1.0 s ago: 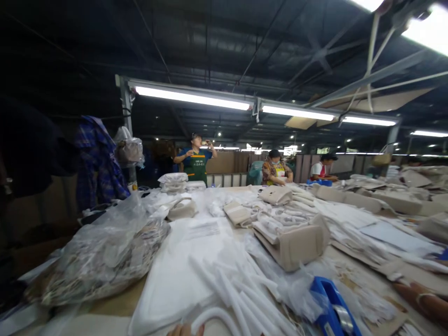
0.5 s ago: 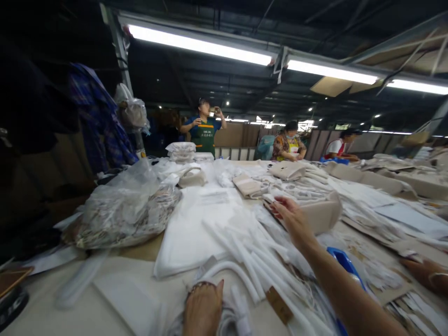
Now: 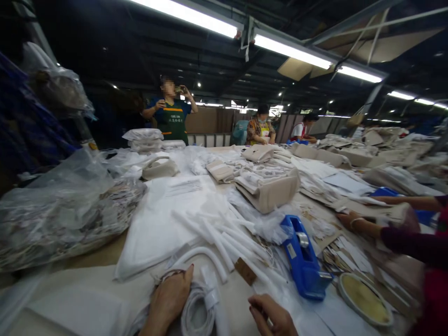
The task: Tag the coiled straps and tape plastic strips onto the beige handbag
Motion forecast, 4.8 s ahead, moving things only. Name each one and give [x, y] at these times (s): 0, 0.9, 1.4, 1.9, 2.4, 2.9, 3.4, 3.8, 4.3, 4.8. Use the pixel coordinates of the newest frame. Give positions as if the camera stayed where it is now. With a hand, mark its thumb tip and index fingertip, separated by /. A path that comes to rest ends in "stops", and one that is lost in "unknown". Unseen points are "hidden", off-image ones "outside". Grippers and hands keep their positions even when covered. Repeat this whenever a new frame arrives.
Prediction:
brown paper hang tag: [245, 271] [245, 271] [245, 271] [258, 257] [217, 276] [209, 275] [199, 287] [208, 289] [244, 254] hidden
white wrapped coiled straps: [193, 308] [193, 308] [193, 308] [193, 308] [193, 308] [186, 320] [174, 273] [187, 314] stops
left hand: [181, 278]/[191, 268] [190, 269]/[186, 284] unknown

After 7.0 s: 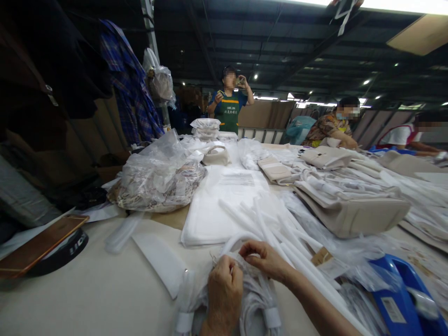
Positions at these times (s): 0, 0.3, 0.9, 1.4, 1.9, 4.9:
white wrapped coiled straps: [249, 304] [250, 306] [251, 306] [251, 302] [250, 300] [249, 317]
left hand: [230, 266]/[237, 272] [225, 257]/[230, 261] [224, 256]/[229, 262] [213, 254]/[214, 259] [210, 252]/[211, 257] [233, 267]/[237, 258]
right hand: [248, 262]/[242, 258] [237, 262]/[236, 262] [236, 256]/[235, 260] [245, 264]/[226, 254] [228, 278]/[221, 260] [227, 243]/[231, 255]

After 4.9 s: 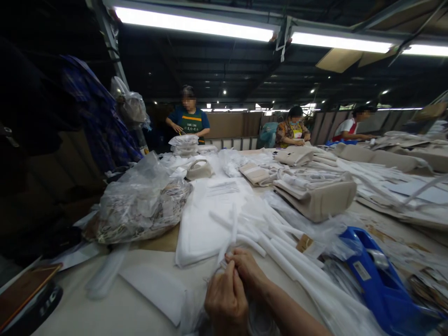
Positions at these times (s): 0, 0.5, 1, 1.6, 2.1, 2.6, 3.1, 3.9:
brown paper hang tag: hidden hidden hidden [250, 254] [253, 250] [255, 252] [258, 253] [247, 264]
white wrapped coiled straps: [253, 315] [256, 312] [255, 309] [256, 305] [256, 307] [257, 309] [255, 313] [248, 309]
left hand: [231, 272]/[233, 263] [228, 264]/[228, 275] [230, 267]/[228, 282] [221, 266]/[227, 268] [227, 267]/[237, 268] [237, 271]/[240, 271] [227, 271]/[232, 270] [234, 272]/[234, 282]
right hand: [223, 252]/[228, 262] [228, 253]/[231, 262] [237, 239]/[237, 248] [243, 255]/[243, 264] [245, 254]/[245, 261] [246, 256]/[249, 263] [254, 259]/[258, 265] outside/[282, 319]

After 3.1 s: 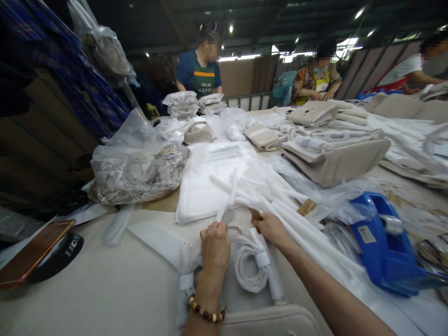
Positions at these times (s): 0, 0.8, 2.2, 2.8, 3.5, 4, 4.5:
brown paper hang tag: [255, 216] [244, 224] stops
translucent plastic strip: hidden outside outside outside outside outside [350, 283]
left hand: [221, 230]/[227, 229] [229, 231]/[229, 239] [228, 234]/[230, 239] stops
right hand: [250, 220]/[254, 225] [262, 297]/[271, 270] outside [287, 224]/[285, 204] [315, 236]/[310, 233] [313, 245]/[311, 249] [345, 240]/[345, 244]

